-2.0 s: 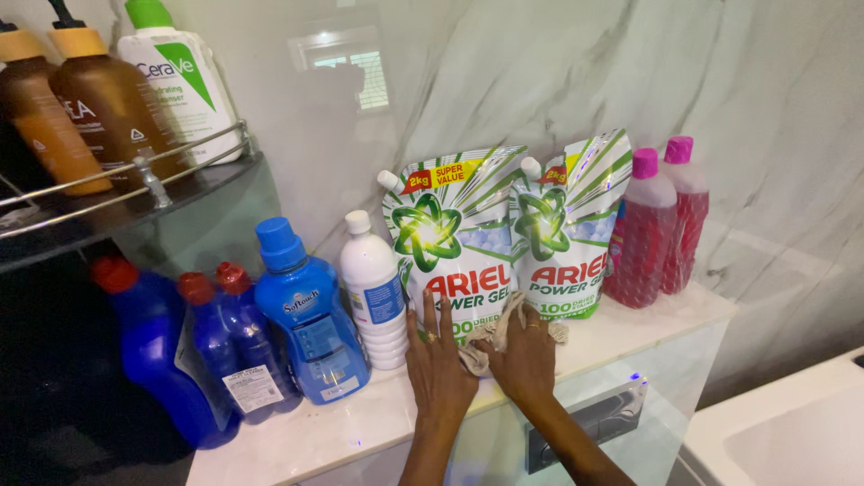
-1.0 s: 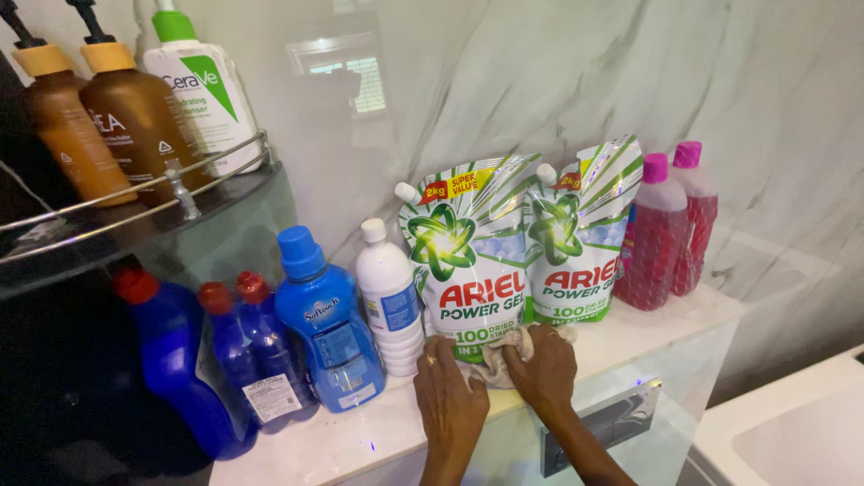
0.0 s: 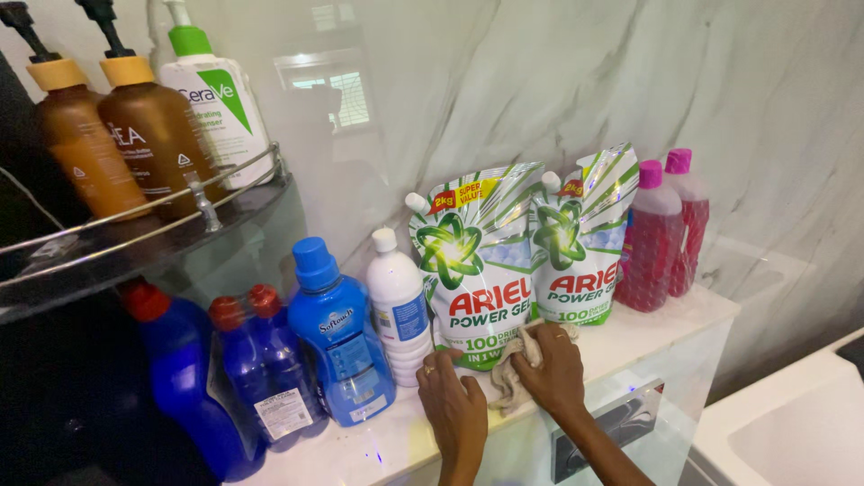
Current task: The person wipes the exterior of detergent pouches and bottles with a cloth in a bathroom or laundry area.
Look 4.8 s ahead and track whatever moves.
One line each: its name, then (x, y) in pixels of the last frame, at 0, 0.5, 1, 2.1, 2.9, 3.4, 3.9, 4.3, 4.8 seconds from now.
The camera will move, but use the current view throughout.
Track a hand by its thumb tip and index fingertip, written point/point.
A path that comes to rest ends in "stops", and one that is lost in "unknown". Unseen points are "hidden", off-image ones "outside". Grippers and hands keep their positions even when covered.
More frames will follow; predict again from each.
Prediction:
beige cleaning cloth: (524, 359) (527, 338) (504, 333) (495, 321) (581, 288) (583, 291) (579, 283) (578, 286) (579, 276)
left hand: (464, 379)/(455, 355) (468, 378)/(456, 344) (466, 377)/(449, 337) (473, 381)/(461, 332) (476, 377)/(463, 335) (478, 373)/(463, 332) (482, 374)/(466, 332) stops
right hand: (515, 354)/(529, 332) (530, 326)/(543, 310) (480, 375)/(479, 337) (481, 328)/(483, 291) (570, 282)/(584, 248) (569, 293)/(587, 259) (550, 285)/(574, 248) (541, 288)/(560, 252) (543, 281)/(555, 239)

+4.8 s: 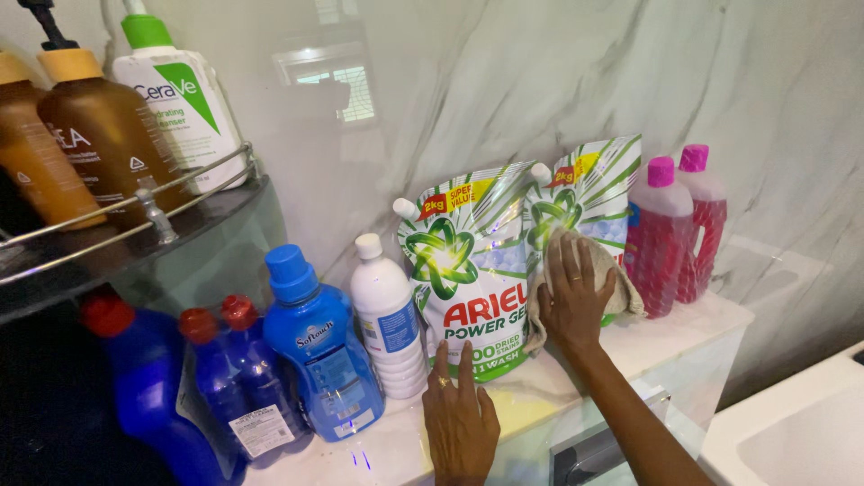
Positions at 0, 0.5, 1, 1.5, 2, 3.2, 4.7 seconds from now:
beige cleaning cloth: (581, 281) (583, 274) (587, 273) (597, 261) (595, 259) (573, 291) (562, 326)
right hand: (542, 287)/(554, 241) (543, 282)/(550, 241) (552, 279)/(552, 239) (561, 248)/(587, 206) (562, 241)/(587, 204) (535, 282)/(558, 246) (549, 319)/(564, 280)

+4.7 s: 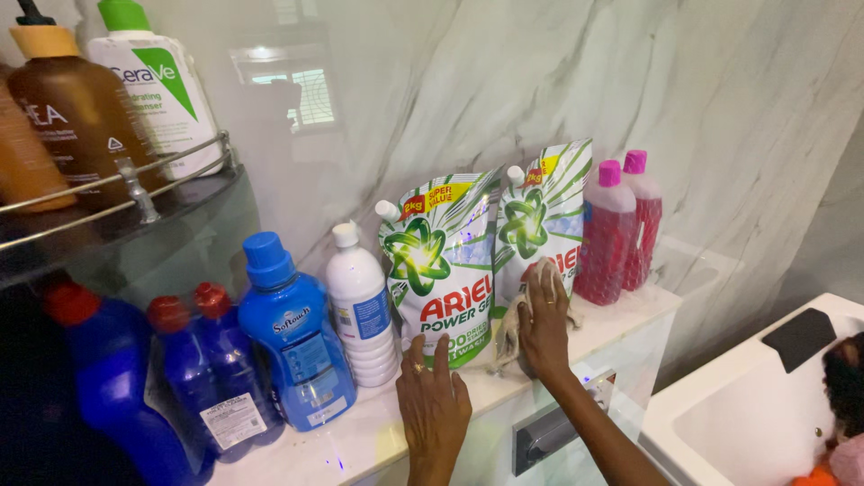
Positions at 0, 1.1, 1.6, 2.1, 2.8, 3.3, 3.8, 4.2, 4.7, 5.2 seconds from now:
beige cleaning cloth: (532, 311) (471, 326) (471, 301) (469, 293) (484, 283) (482, 287) (484, 286) (479, 287) (480, 287) (479, 299)
left hand: (453, 378)/(439, 337) (464, 388)/(425, 340) (449, 374)/(411, 334) (450, 377)/(416, 333) (466, 319)/(430, 279) (460, 297)/(424, 258) (459, 283)/(413, 250) (460, 286)/(411, 254) (456, 290)/(410, 256) (447, 291)/(410, 260)
right hand: (521, 305)/(534, 268) (437, 339)/(431, 297) (418, 320)/(410, 274) (424, 314)/(413, 274) (441, 295)/(455, 249) (452, 294)/(455, 254) (458, 286)/(460, 255) (460, 287)/(459, 256) (460, 290)/(463, 254) (467, 294)/(480, 254)

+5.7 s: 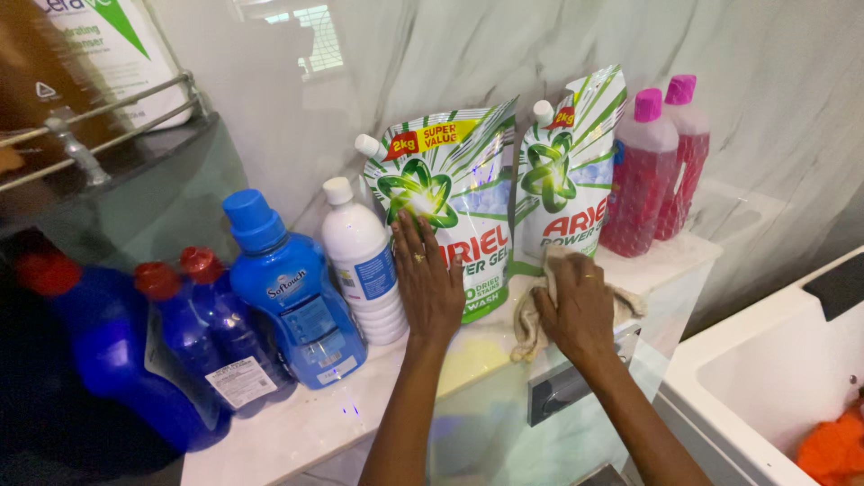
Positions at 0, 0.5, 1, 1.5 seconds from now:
beige cleaning cloth: (567, 302) (491, 374) (342, 441) (269, 470)
left hand: (459, 257)/(417, 216) (460, 264)/(419, 221) (456, 289)/(419, 227) (458, 299)/(418, 233)
right hand: (539, 290)/(555, 261) (453, 371)/(460, 345) (314, 482)/(333, 412) outside

